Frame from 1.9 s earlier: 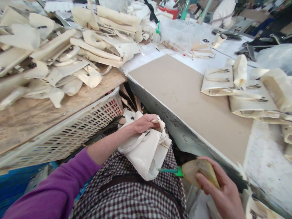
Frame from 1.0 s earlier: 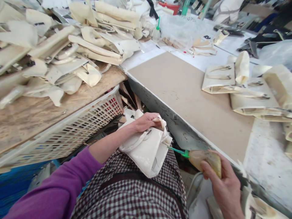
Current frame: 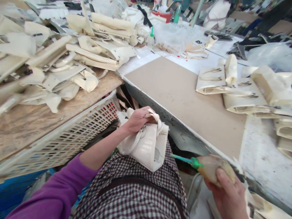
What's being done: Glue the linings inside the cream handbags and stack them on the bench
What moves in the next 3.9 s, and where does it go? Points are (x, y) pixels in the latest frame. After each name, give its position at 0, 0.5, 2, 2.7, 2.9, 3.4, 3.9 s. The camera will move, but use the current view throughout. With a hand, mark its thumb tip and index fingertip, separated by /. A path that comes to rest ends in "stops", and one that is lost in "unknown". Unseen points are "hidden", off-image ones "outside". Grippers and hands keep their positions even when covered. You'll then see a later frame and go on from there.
glue bottle with green nozzle: (214, 169) (209, 167) (183, 151) (185, 151) (186, 152) (183, 160) (184, 169)
cream handbag: (144, 141) (124, 132) (122, 140) (121, 144) stops
left hand: (155, 117)/(155, 121) (140, 140)/(142, 141) (131, 146)/(133, 147) (131, 153)/(133, 153) (131, 156)/(133, 155) stops
right hand: (216, 167)/(212, 159) (212, 166)/(211, 160) (182, 151)/(186, 143) (184, 152)/(189, 144) (185, 152)/(190, 146) (183, 158)/(186, 154) (184, 165)/(185, 161)

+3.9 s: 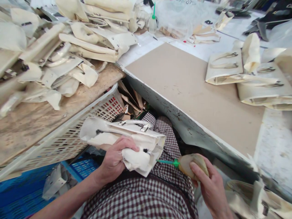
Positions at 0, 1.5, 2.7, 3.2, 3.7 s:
glue bottle with green nozzle: (192, 165) (190, 160) (191, 164) (220, 172) (229, 175)
cream handbag: (125, 142) (127, 139) (127, 141) (123, 129) (119, 118)
right hand: (192, 163)/(193, 158) (189, 164)/(195, 154) (193, 161)/(194, 157) (233, 169)/(208, 163) (246, 177)/(218, 163)

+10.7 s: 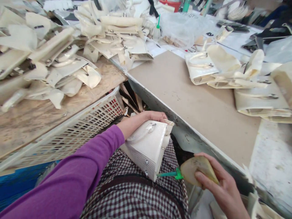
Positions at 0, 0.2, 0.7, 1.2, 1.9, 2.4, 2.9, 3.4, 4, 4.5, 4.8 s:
glue bottle with green nozzle: (197, 171) (199, 163) (198, 168) (198, 170) (221, 180) (210, 172) (198, 157) (194, 158) (195, 161) (198, 163) (194, 165)
cream handbag: (146, 145) (146, 145) (146, 145) (146, 144) (145, 139) (138, 135) (137, 135) (137, 140) (136, 142) (136, 145) (136, 145)
left hand: (169, 128)/(165, 126) (170, 128)/(165, 126) (168, 128)/(164, 127) (168, 127)/(163, 125) (163, 121)/(161, 121) (149, 127)/(153, 134) (142, 129)/(148, 135) (146, 141)/(147, 148) (144, 144)/(146, 149) (144, 148)/(147, 152) (144, 151)/(147, 153)
right hand: (196, 170)/(196, 157) (198, 163)/(200, 152) (197, 168)/(198, 155) (197, 169)/(198, 159) (227, 178)/(218, 164) (212, 172)/(214, 165) (197, 154)/(202, 151) (194, 155)/(196, 151) (195, 160)/(198, 154) (199, 160)/(198, 156) (194, 163)/(196, 158)

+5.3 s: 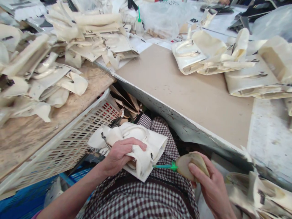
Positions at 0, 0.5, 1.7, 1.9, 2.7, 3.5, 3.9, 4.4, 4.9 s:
glue bottle with green nozzle: (191, 166) (194, 166) (194, 158) (194, 157) (194, 155) (195, 149) (195, 148) (193, 148) (193, 155)
left hand: (141, 153)/(145, 154) (143, 150)/(146, 152) (142, 148)/(146, 150) (143, 149)/(147, 150) (142, 147)/(146, 149) (141, 146)/(144, 148) (140, 146)/(145, 148) (140, 147)/(146, 152) (142, 149)/(147, 153)
right hand: (190, 164)/(190, 156) (193, 162)/(194, 155) (194, 154)/(197, 150) (194, 154)/(197, 150) (195, 153)/(198, 149) (194, 148)/(197, 144) (195, 146)/(199, 144) (192, 146)/(195, 143) (192, 153)/(194, 149)

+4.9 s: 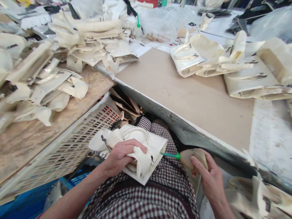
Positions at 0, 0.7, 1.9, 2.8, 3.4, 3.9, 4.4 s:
glue bottle with green nozzle: (193, 159) (191, 166) (216, 166) (225, 131) (208, 145) (192, 111) hidden
cream handbag: (131, 151) (131, 151) (133, 138) (139, 148) (144, 147) (133, 137) hidden
left hand: (140, 153)/(146, 158) (139, 154)/(147, 157) (121, 110)/(124, 107) (111, 138)/(119, 126) (137, 142)/(146, 129) unknown
right hand: (191, 157)/(194, 153) (191, 164)/(193, 158) (228, 164)/(204, 154) (249, 135)/(211, 121) (224, 140)/(193, 132) (206, 108)/(183, 118) unknown

